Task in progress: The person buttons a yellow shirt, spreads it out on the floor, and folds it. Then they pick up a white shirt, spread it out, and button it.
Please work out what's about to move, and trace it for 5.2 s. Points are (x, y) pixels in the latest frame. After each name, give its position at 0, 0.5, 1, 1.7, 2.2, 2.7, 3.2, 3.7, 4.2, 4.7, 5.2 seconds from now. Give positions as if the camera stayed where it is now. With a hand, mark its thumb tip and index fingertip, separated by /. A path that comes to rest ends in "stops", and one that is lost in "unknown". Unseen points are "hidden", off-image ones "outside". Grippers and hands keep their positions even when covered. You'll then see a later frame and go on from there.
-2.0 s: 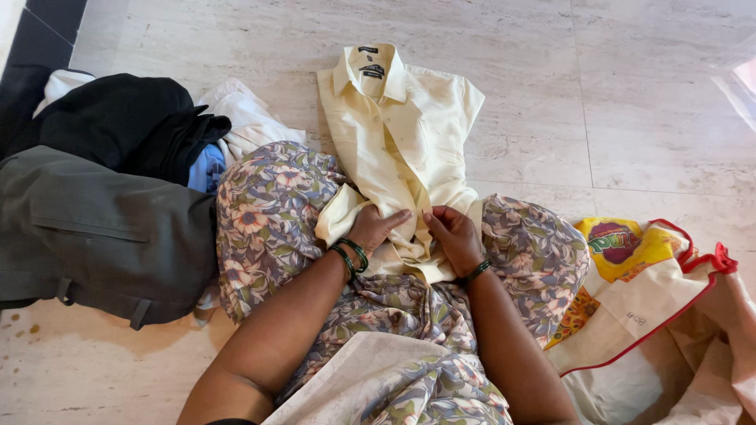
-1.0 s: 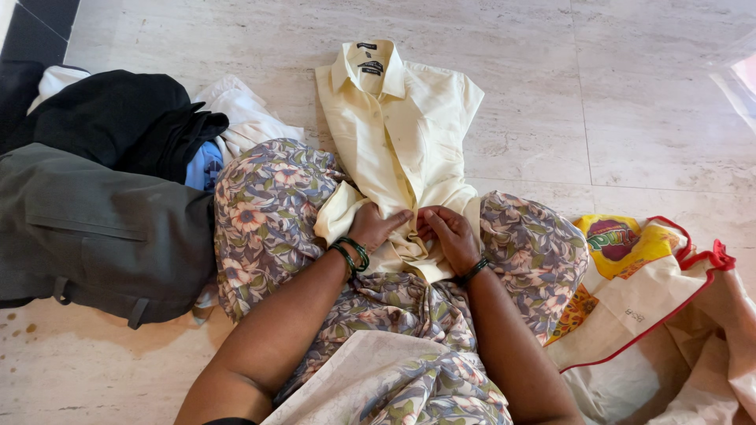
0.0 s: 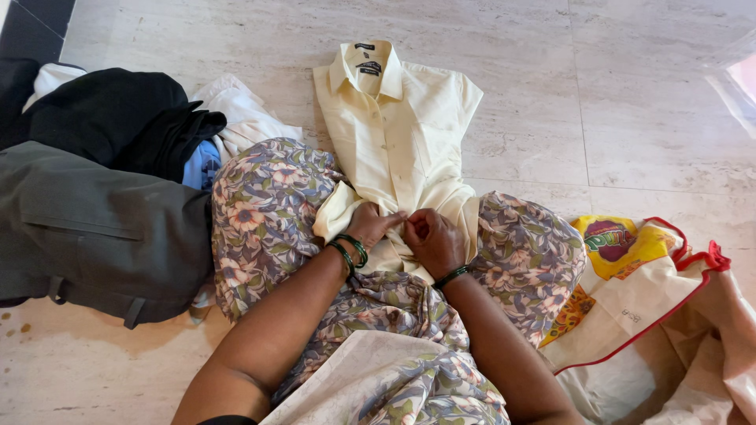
left hand: (407, 214)/(386, 218) (403, 212)/(394, 213) (404, 212)/(402, 205) (406, 218)/(402, 206) (398, 193)/(396, 198) (405, 206)/(399, 199) (405, 206)/(400, 207) (407, 208)/(403, 208) (406, 208)/(398, 209) (407, 218)/(393, 221) (403, 208)/(396, 212)
right hand: (405, 224)/(414, 221) (408, 222)/(412, 220) (413, 211)/(409, 220) (401, 205)/(412, 195) (408, 220)/(410, 214) (433, 203)/(428, 197) (425, 197)/(429, 197) (414, 205)/(417, 202) (415, 207)/(413, 205) (410, 220)/(411, 215) (407, 214)/(416, 211)

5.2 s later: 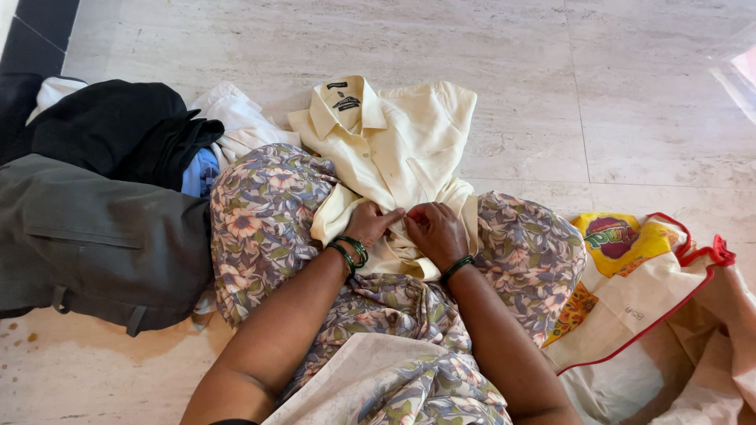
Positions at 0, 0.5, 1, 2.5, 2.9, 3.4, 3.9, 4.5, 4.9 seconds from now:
left hand: (402, 213)/(396, 217) (399, 212)/(396, 213) (405, 214)/(401, 207) (399, 202)/(390, 189) (402, 202)/(378, 186) (402, 203)/(398, 200) stops
right hand: (407, 219)/(416, 215) (408, 217)/(410, 217) (405, 193)/(417, 185) (413, 204)/(411, 201) (423, 195)/(417, 195) (416, 204)/(414, 200) (411, 207)/(411, 201) (415, 203)/(406, 205) (404, 213)/(404, 209)

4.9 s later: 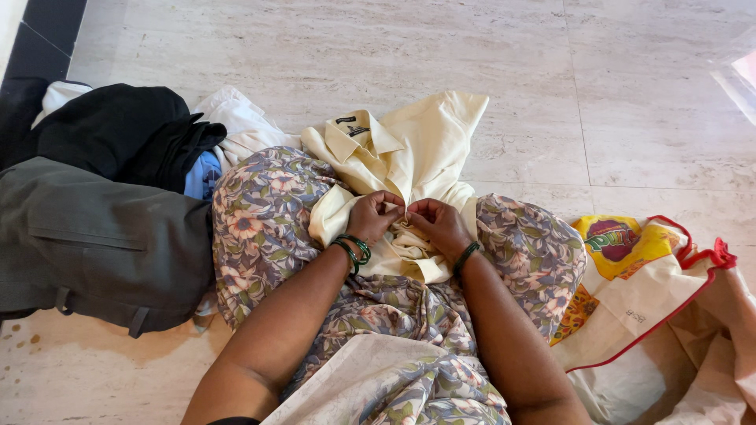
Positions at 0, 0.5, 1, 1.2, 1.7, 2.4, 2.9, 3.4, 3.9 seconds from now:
left hand: (403, 209)/(401, 205) (406, 207)/(399, 210) (398, 201)/(394, 201) (398, 203)/(397, 201) (405, 211)/(399, 213) (394, 176)/(386, 155) (393, 206)/(385, 191) (398, 188)/(400, 182) (405, 204)/(404, 197)
right hand: (409, 216)/(409, 213) (408, 215)/(414, 211) (404, 213)/(409, 211) (411, 203)/(407, 208) (414, 196)/(427, 195) (420, 187)/(419, 181) (412, 189)/(415, 188) (423, 174)/(424, 174) (414, 202)/(416, 199)

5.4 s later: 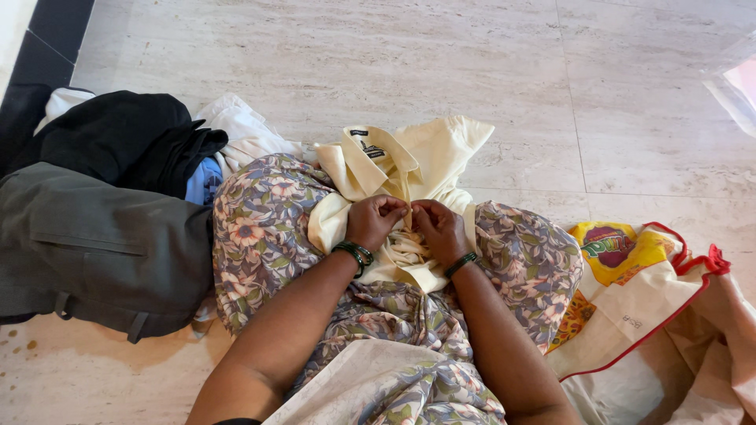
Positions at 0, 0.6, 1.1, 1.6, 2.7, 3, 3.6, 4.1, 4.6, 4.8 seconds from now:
left hand: (405, 211)/(404, 206) (400, 207)/(398, 205) (407, 217)/(402, 210) (398, 206)/(398, 190) (395, 210)/(386, 212) (394, 206)/(386, 210) (400, 210)/(390, 211) (398, 210)/(388, 208) (400, 214)/(393, 214) (398, 216)/(394, 215)
right hand: (417, 211)/(413, 206) (403, 219)/(408, 213) (410, 203)/(417, 205) (412, 206)/(414, 202) (423, 199)/(425, 193) (409, 210)/(412, 206) (409, 215)/(410, 213) (407, 216)/(408, 211) (407, 220)/(408, 215) (402, 221)/(406, 216)

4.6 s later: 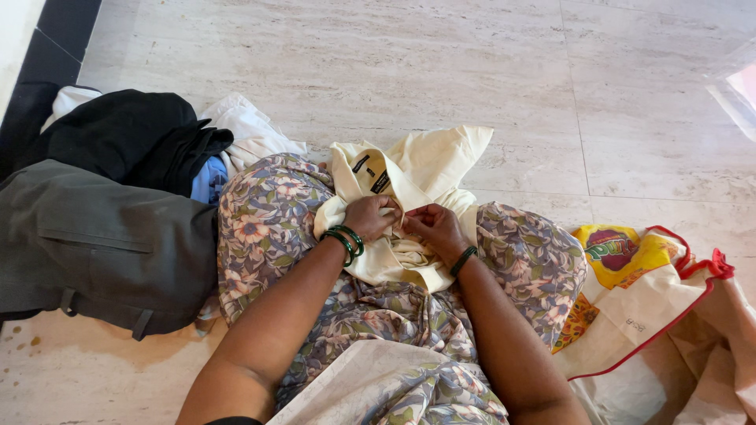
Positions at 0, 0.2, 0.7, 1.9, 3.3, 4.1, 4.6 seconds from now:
pale yellow collared shirt: (402, 203) (402, 203) (402, 202) (404, 204) (406, 217) (412, 194) (428, 195)
left hand: (402, 214)/(395, 214) (400, 216)/(396, 216) (402, 217)/(391, 216) (401, 208)/(389, 186) (366, 186)/(370, 160) (358, 120)/(355, 115) (337, 93)/(338, 84)
right hand: (408, 220)/(409, 216) (404, 221)/(408, 217) (398, 223)/(410, 221) (418, 200)/(414, 200) (441, 202)/(443, 165) (550, 151)/(547, 143) (552, 158)/(551, 150)

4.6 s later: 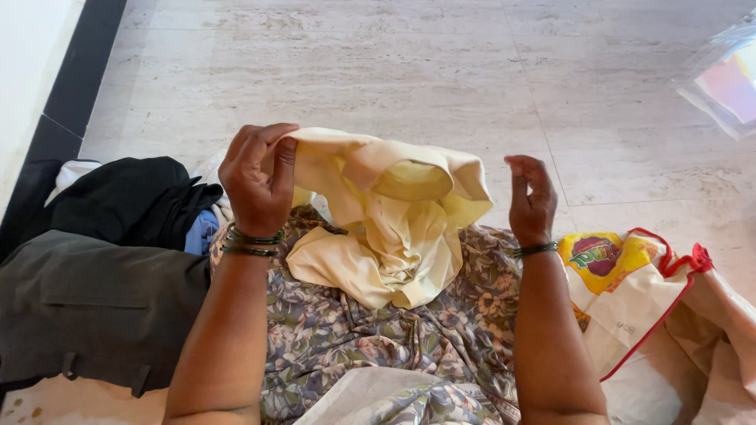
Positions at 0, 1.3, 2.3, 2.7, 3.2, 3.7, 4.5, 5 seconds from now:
pale yellow collared shirt: (387, 215) (397, 217) (482, 80) (416, 140) (396, 134) (384, 143) (387, 150) (377, 139)
left hand: (295, 136)/(295, 129) (281, 191)/(302, 176) (308, 22)/(310, 15) (314, 196)/(324, 197) (265, 152)/(263, 141) (365, 255)/(365, 233) (352, 249)/(352, 248) (353, 249)/(350, 245)
right hand: (512, 168)/(512, 161) (598, 238)/(579, 216) (687, 185)/(690, 174) (493, 231)/(485, 223) (403, 244)/(396, 235) (482, 213)/(489, 199) (510, 219)/(525, 226) (454, 105)/(465, 82)

